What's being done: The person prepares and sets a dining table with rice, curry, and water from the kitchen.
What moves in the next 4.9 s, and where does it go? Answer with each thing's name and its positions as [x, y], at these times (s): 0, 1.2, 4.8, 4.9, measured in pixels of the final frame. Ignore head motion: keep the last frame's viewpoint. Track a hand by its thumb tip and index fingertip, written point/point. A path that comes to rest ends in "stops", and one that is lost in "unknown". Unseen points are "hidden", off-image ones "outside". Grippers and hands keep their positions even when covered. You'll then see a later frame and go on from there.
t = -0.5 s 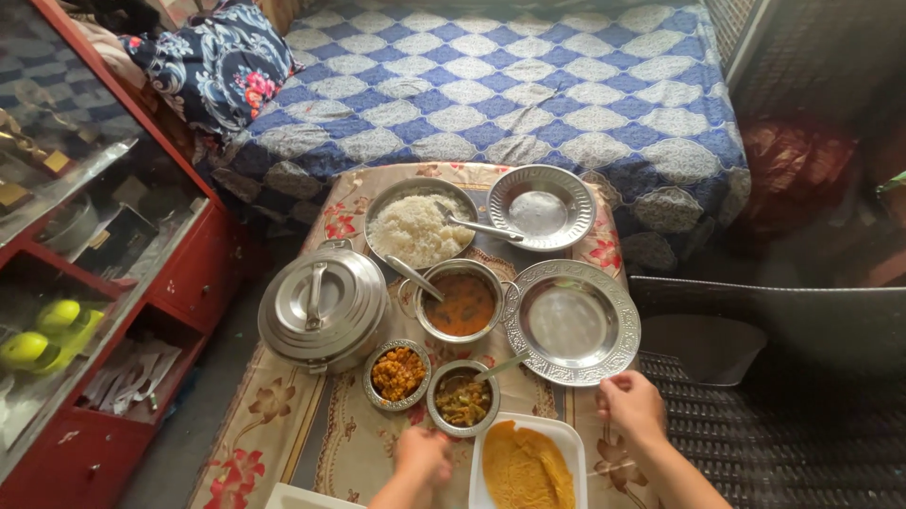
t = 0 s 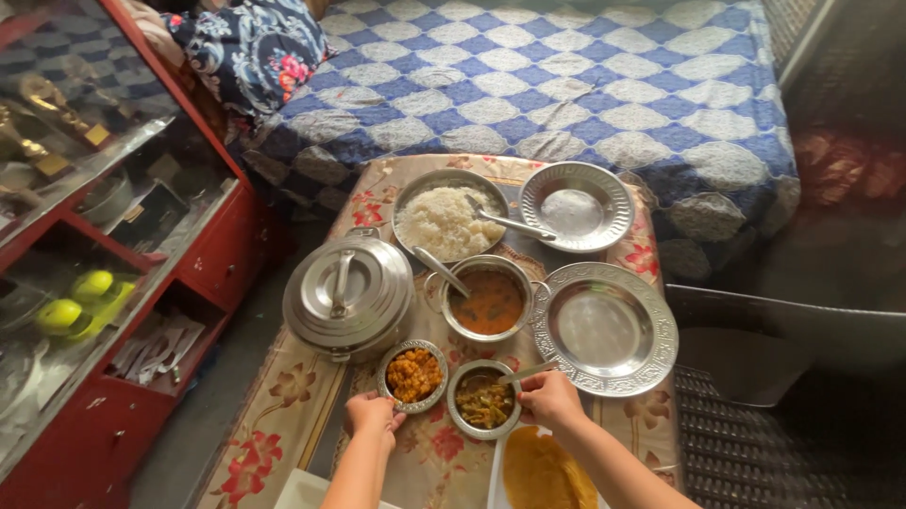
small steel bowl of orange food: [413, 375] [391, 312] stops
small steel bowl of green vegetables with spoon: [484, 399] [397, 283] stops
white plastic container of yellow food: [545, 474] [510, 452] [487, 329] [487, 329]
left hand: [390, 398]/[383, 392] [456, 458]/[453, 444] unknown
right hand: [517, 393]/[514, 389] [562, 463]/[563, 445] [616, 296]/[615, 302] [615, 270]/[615, 271]

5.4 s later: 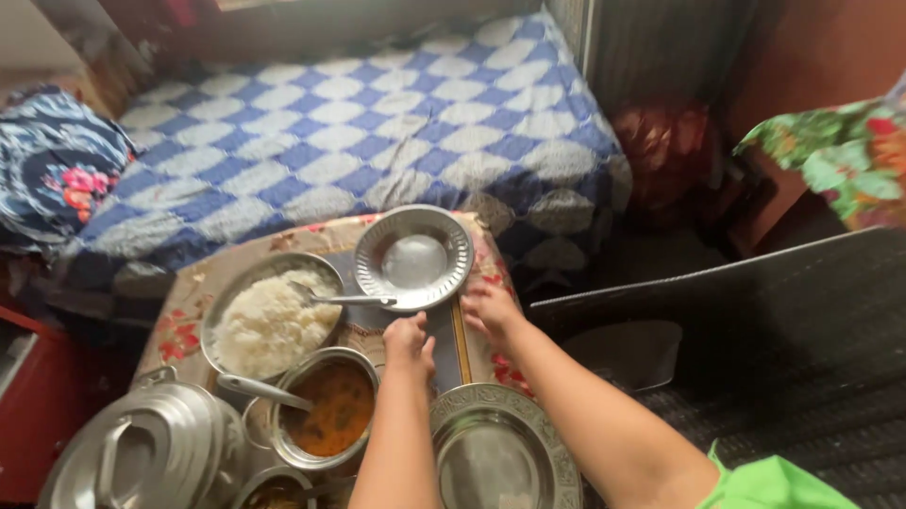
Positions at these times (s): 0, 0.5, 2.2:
deep steel plate with fluted rim: [413, 257] [429, 285] outside
left hand: [424, 315]/[416, 317] [432, 334]/[426, 328] outside
right hand: [463, 298]/[464, 290] [466, 319]/[462, 314] outside

